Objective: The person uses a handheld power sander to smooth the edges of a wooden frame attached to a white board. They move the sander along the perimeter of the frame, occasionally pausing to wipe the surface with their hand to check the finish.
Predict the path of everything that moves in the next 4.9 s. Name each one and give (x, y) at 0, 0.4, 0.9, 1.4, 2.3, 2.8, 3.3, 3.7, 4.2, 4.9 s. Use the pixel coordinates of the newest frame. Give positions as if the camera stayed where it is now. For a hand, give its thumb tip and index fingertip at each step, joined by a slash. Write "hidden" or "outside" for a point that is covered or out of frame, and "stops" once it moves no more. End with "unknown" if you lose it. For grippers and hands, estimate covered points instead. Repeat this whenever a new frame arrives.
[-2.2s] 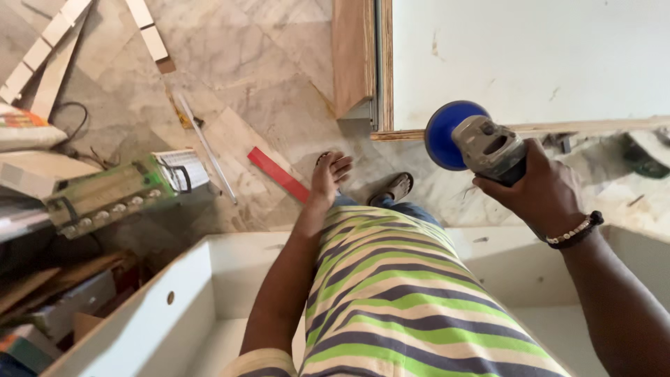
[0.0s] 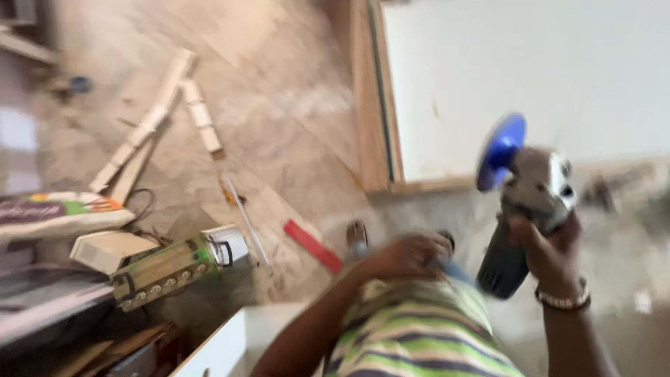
angle grinder sander with blue disc: (529, 204) (522, 182) (478, 199) (428, 207) (407, 212) (440, 209) (490, 183) (471, 185) (456, 198) (395, 214)
left hand: (432, 271)/(436, 245) (546, 262)/(508, 213) (521, 268)/(526, 236) (468, 252)/(467, 234) (448, 256)/(450, 235) (481, 264)/(472, 239) (524, 268)/(466, 199) (500, 263)/(451, 205) (483, 269)/(421, 206) (426, 273)/(367, 220)
right hand: (511, 221)/(521, 194) (538, 192)/(513, 171) (496, 234)/(464, 215) (439, 233)/(424, 225) (414, 238)/(408, 233) (448, 244)/(433, 233) (499, 213)/(457, 201) (470, 233)/(454, 197) (453, 239)/(435, 206) (397, 245)/(388, 231)

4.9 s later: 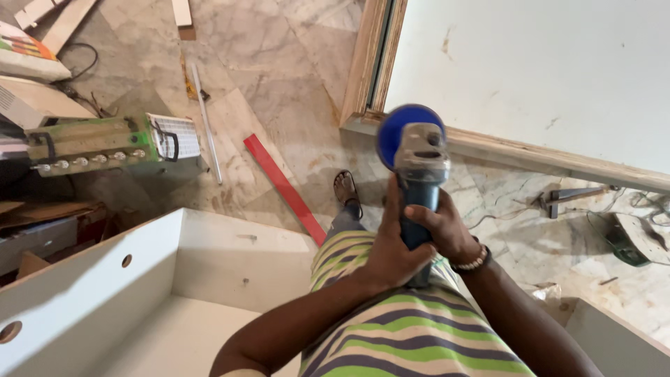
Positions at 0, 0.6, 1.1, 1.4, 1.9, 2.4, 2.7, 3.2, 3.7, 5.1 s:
angle grinder sander with blue disc: (420, 180) (415, 177) (411, 173) (409, 169) (425, 176) (461, 197) (476, 207) (409, 194) (410, 198) (555, 232)
left hand: (431, 249)/(389, 177) (419, 243)/(381, 173) (420, 237)/(376, 169) (418, 233)/(375, 163) (428, 241)/(392, 166) (457, 263)/(428, 183) (467, 272)/(445, 189) (410, 263)/(386, 187) (415, 263)/(387, 193) (551, 292)/(530, 213)
right hand: (411, 213)/(402, 194) (403, 201)/(398, 183) (401, 197)/(394, 183) (399, 193)/(392, 183) (413, 198)/(405, 187) (449, 217)/(435, 201) (462, 224)/(451, 203) (398, 222)/(392, 199) (399, 224)/(395, 199) (542, 245)/(525, 226)

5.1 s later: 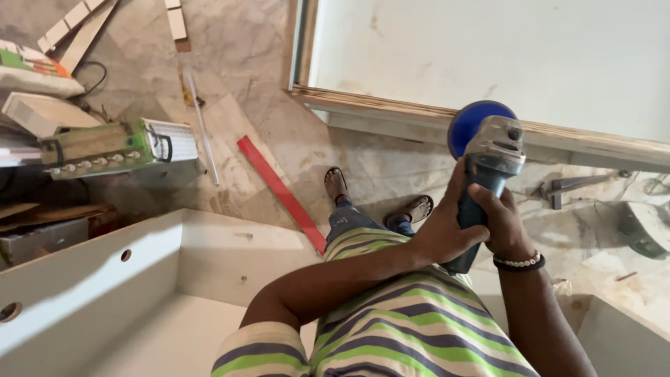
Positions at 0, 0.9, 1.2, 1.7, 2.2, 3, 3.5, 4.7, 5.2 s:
angle grinder sander with blue disc: (486, 173) (338, 141) (386, 155) (515, 198) (524, 200) (400, 159) (559, 199) (429, 164) (517, 176)
left hand: (483, 232)/(455, 156) (356, 198)/(312, 140) (397, 216)/(359, 152) (503, 261)/(483, 183) (504, 257)/(499, 181) (409, 215)/(379, 154) (553, 260)/(540, 186) (441, 219)/(406, 163) (520, 236)/(503, 166)
right hand: (477, 189)/(467, 176) (329, 164)/(334, 152) (377, 177)/(375, 168) (499, 215)/(485, 204) (506, 211)/(493, 203) (393, 183)/(391, 163) (544, 217)/(527, 200) (426, 192)/(418, 172) (505, 195)/(490, 182)

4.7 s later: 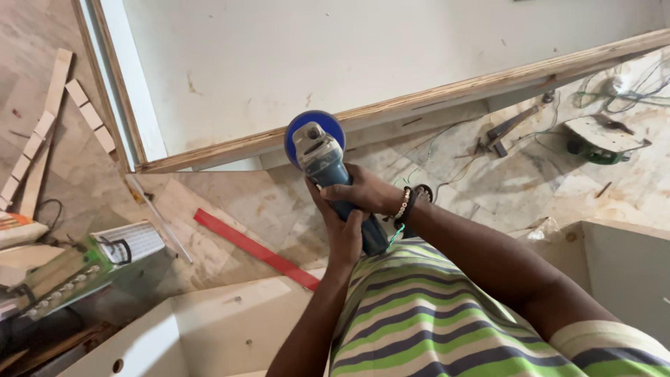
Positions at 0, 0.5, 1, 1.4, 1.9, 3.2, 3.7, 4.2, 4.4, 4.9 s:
angle grinder sander with blue disc: (326, 170) (403, 144) (567, 122) (553, 124) (375, 153) (622, 114) (545, 112) (400, 137) (364, 146) (466, 139)
left hand: (359, 210)/(309, 178) (427, 194)/(383, 143) (573, 174)/(537, 110) (561, 173)/(522, 113) (407, 198)/(358, 154) (629, 164)/(600, 100) (556, 163)/(524, 103) (426, 185)/(381, 135) (396, 193)/(345, 150) (492, 193)/(447, 140)
right hand: (326, 195)/(327, 180) (398, 165)/(394, 159) (559, 133)/(538, 133) (543, 134)/(524, 135) (375, 176)/(370, 166) (611, 128)/(585, 130) (536, 127)/(517, 129) (398, 159)/(392, 150) (364, 170)/(359, 158) (466, 162)/(451, 150)

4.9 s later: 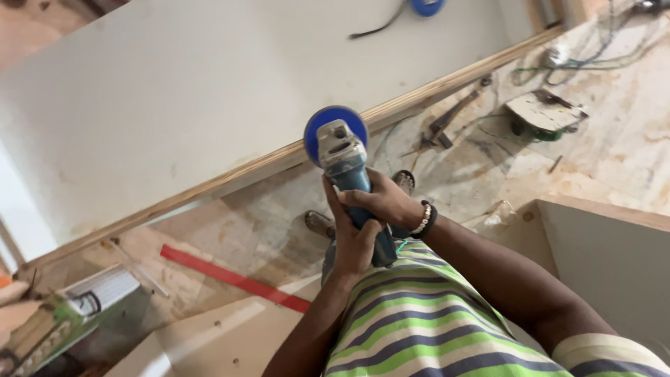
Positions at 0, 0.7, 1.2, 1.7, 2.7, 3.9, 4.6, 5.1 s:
angle grinder sander with blue disc: (347, 171) (507, 115) (509, 106) (508, 108) (290, 185) (398, 137) (251, 183) (155, 231)
left hand: (376, 224)/(327, 175) (517, 171)/(483, 104) (525, 162)/(486, 100) (522, 162)/(482, 99) (319, 231)/(269, 191) (413, 185)/(364, 133) (279, 229)/(226, 193) (191, 261)/(143, 241)
right hand: (345, 197)/(343, 179) (497, 134)/(480, 133) (503, 125)/(485, 120) (500, 124)/(483, 123) (287, 208)/(292, 194) (394, 147)/(387, 148) (251, 201)/(259, 194) (152, 253)/(175, 237)

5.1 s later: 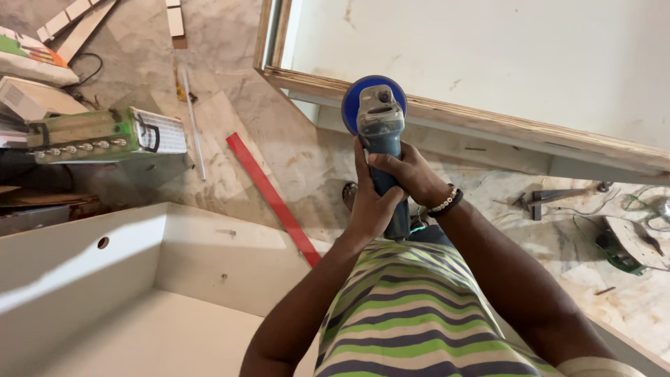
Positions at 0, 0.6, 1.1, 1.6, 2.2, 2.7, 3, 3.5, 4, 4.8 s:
angle grinder sander with blue disc: (381, 139) (461, 154) (562, 182) (503, 165) (343, 126) (325, 111) (328, 107) (327, 106) (329, 106) (402, 136)
left hand: (399, 191)/(356, 138) (465, 210)/(431, 144) (555, 230)/(534, 158) (502, 215)/(469, 147) (356, 176)/(319, 124) (341, 160)/(297, 110) (343, 154)/(298, 108) (343, 153)/(298, 107) (344, 152)/(297, 104) (402, 189)/(373, 123)
right hand: (375, 158)/(372, 154) (452, 169)/(440, 162) (551, 185)/(532, 179) (493, 173)/(477, 171) (334, 141)/(339, 140) (319, 127)/(325, 127) (322, 121)/(327, 126) (321, 119)/(326, 127) (323, 118)/(327, 126) (393, 147)/(389, 146)

